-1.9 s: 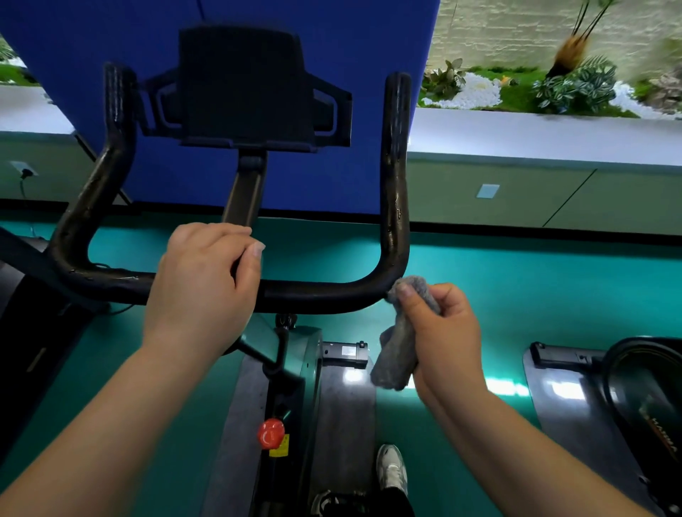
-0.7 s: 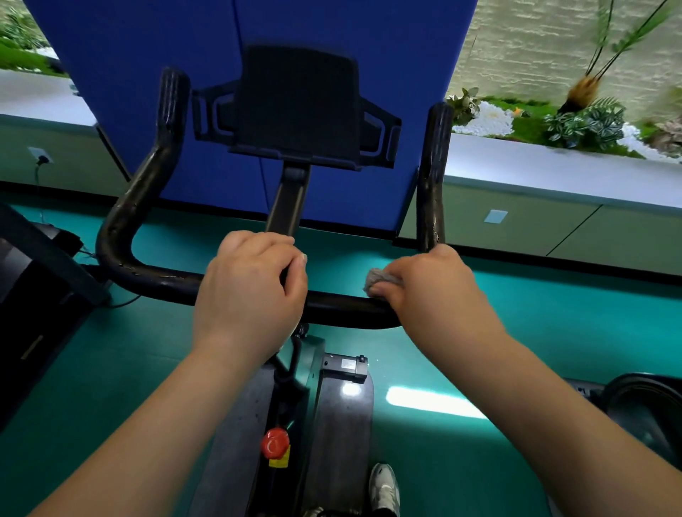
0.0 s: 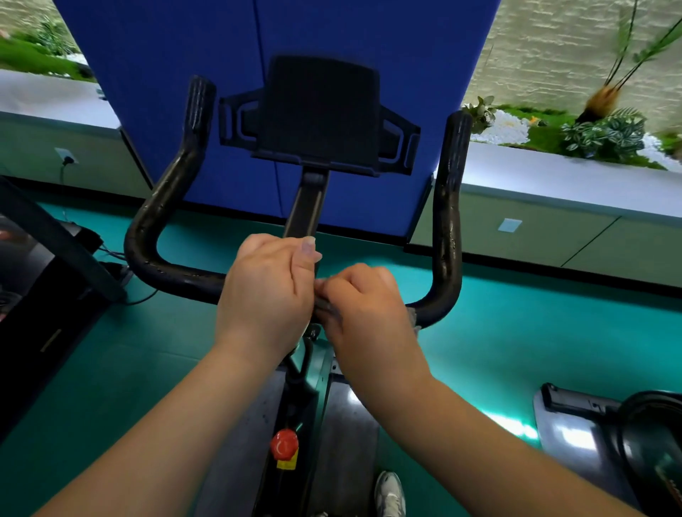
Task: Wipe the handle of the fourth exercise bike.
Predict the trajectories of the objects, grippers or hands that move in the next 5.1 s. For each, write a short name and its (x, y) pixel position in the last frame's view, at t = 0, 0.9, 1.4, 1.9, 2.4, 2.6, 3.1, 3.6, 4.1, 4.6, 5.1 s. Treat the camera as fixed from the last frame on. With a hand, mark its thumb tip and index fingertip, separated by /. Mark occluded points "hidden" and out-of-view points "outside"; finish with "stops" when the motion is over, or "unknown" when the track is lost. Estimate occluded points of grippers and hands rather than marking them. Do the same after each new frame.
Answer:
small gray cloth: (332, 309) (459, 263) (454, 233) (464, 227) (473, 231) (468, 236) (453, 255) (453, 259) (456, 254) (449, 217) (416, 247)
left hand: (301, 236)/(314, 259) (371, 236)/(375, 205) (406, 183)/(414, 139) (410, 183)/(424, 134) (423, 163)/(422, 111) (421, 167)/(422, 110) (418, 173)/(422, 112) (421, 173)/(421, 111) (421, 174)/(421, 110) (413, 176)/(419, 111) (398, 176)/(416, 114)
right hand: (327, 309)/(322, 301) (449, 247)/(450, 224) (443, 228)/(441, 212) (451, 224)/(453, 203) (457, 227)/(474, 221) (463, 223)/(468, 232) (443, 229)/(438, 235) (441, 223)/(435, 240) (457, 218)/(442, 228) (435, 223)/(435, 209) (422, 240)/(418, 240)

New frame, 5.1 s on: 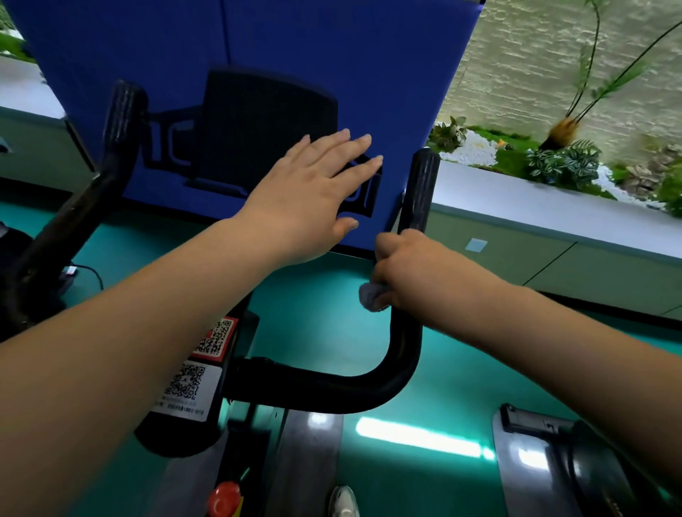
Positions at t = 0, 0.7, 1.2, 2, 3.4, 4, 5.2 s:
small gray cloth: (373, 296) (371, 306) (366, 336) (394, 284) (419, 187) (430, 159) (418, 222)
left hand: (356, 216)/(377, 149) (359, 215)/(379, 148) (359, 217)/(379, 150) (376, 202)/(380, 153) (399, 142)/(367, 170) (400, 144)/(366, 173) (400, 136)/(379, 167)
right hand: (381, 290)/(376, 288) (363, 315)/(361, 309) (363, 339)/(363, 332) (379, 302)/(372, 284) (413, 181)/(410, 161) (421, 144)/(422, 126) (429, 181)/(404, 185)

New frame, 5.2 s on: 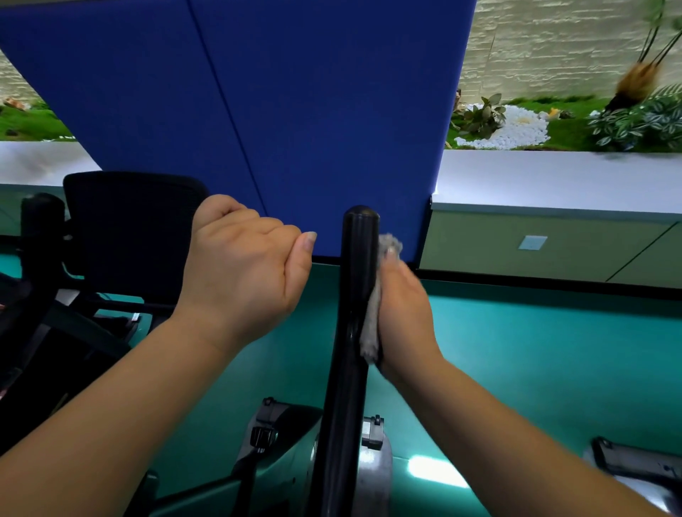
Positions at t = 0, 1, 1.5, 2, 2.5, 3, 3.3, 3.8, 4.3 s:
small gray cloth: (375, 298) (365, 282) (349, 367) (326, 326) (326, 300) (396, 273) (397, 265) (392, 296) (388, 278)
left hand: (297, 216)/(283, 257) (259, 204)/(251, 215) (274, 250)/(270, 245) (265, 269)/(273, 227) (264, 266)/(274, 229) (269, 266)/(276, 242) (271, 264)/(280, 248) (250, 271)/(286, 232) (287, 268)/(285, 233)
right hand: (382, 242)/(351, 251) (361, 261)/(349, 219) (339, 360)/(318, 333) (314, 324)/(317, 314) (317, 298)/(315, 291) (395, 225)/(376, 219) (397, 213)/(370, 213) (391, 245)/(365, 255) (367, 226)/(340, 239)

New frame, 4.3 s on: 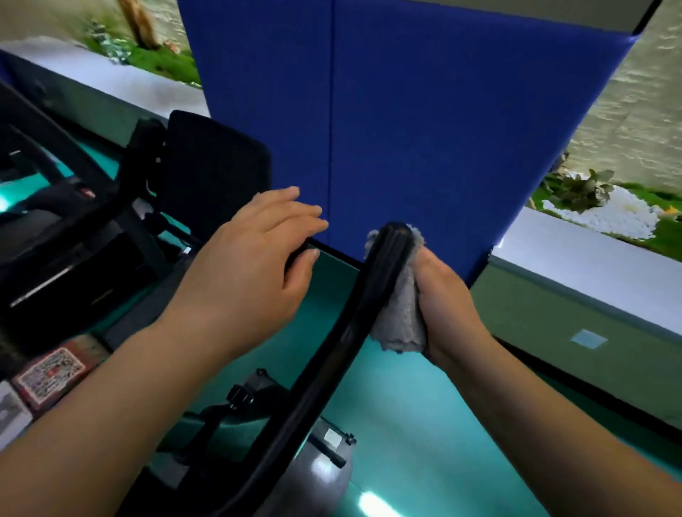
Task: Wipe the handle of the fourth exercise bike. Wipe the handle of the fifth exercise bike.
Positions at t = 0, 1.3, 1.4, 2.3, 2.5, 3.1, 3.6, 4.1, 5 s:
small gray cloth: (401, 298) (362, 248) (351, 261) (317, 330) (343, 272) (452, 275) (565, 294) (550, 280) (440, 189)
left hand: (310, 249)/(322, 219) (303, 252)/(305, 211) (300, 252)/(299, 208) (295, 256)/(295, 202) (295, 257)/(294, 201) (320, 263)/(325, 223) (499, 290)/(496, 254) (464, 310)/(449, 281) (392, 228)/(376, 218)
right hand: (401, 243)/(372, 245) (340, 276)/(349, 269) (336, 290)/(352, 282) (287, 348)/(312, 327) (320, 288)/(340, 276) (425, 229)/(425, 248) (531, 267)/(535, 269) (524, 253)/(524, 266) (422, 178)/(425, 185)

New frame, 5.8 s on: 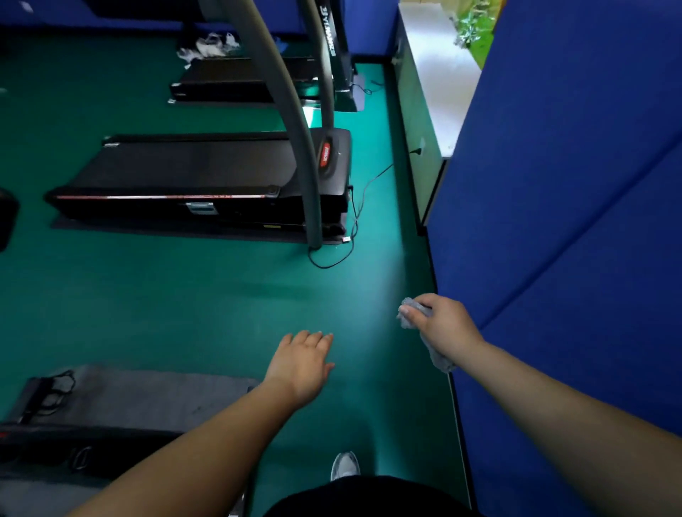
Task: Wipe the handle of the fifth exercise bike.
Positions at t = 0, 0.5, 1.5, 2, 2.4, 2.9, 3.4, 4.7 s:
small gray cloth: (424, 333) (358, 242) (205, 193) (102, 211) (63, 247) (37, 291) (32, 277) outside
left hand: (332, 359)/(329, 328) (300, 282)/(289, 262) (187, 246)/(165, 241) (126, 258)/(101, 271) (123, 288)/(99, 311) (112, 309)/(90, 338) (101, 274)/(95, 300) outside
right hand: (402, 304)/(405, 312) (338, 231)/(345, 237) (200, 199)/(192, 197) (103, 220)/(95, 220) (72, 255)/(63, 257) (53, 294)/(42, 302) (55, 270)/(41, 288) outside

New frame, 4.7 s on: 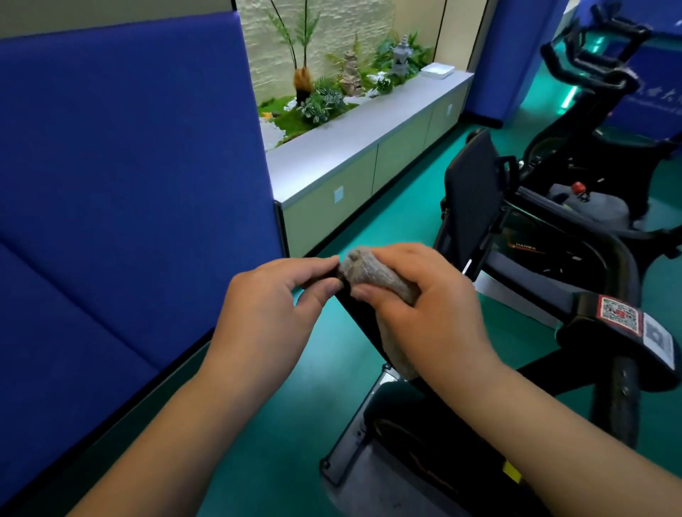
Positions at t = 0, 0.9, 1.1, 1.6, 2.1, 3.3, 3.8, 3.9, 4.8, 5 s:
small gray cloth: (384, 294) (398, 306) (413, 327) (410, 333) (396, 333) (442, 378) (464, 376) (470, 377) (496, 391) (490, 388)
left hand: (338, 281)/(349, 256) (337, 280)/(342, 258) (334, 281)/(340, 259) (336, 279)/(343, 260) (310, 289)/(340, 266) (356, 307)/(360, 270) (359, 307)/(364, 269) (360, 308)/(365, 270) (386, 337)/(382, 307) (401, 358)/(393, 328)
right hand: (353, 287)/(355, 258) (365, 290)/(358, 241) (380, 307)/(373, 287) (379, 330)/(380, 300) (370, 339)/(379, 303) (407, 365)/(427, 353) (421, 340)/(434, 362) (423, 343)/(427, 364) (436, 360)/(443, 371) (433, 361)/(442, 372)

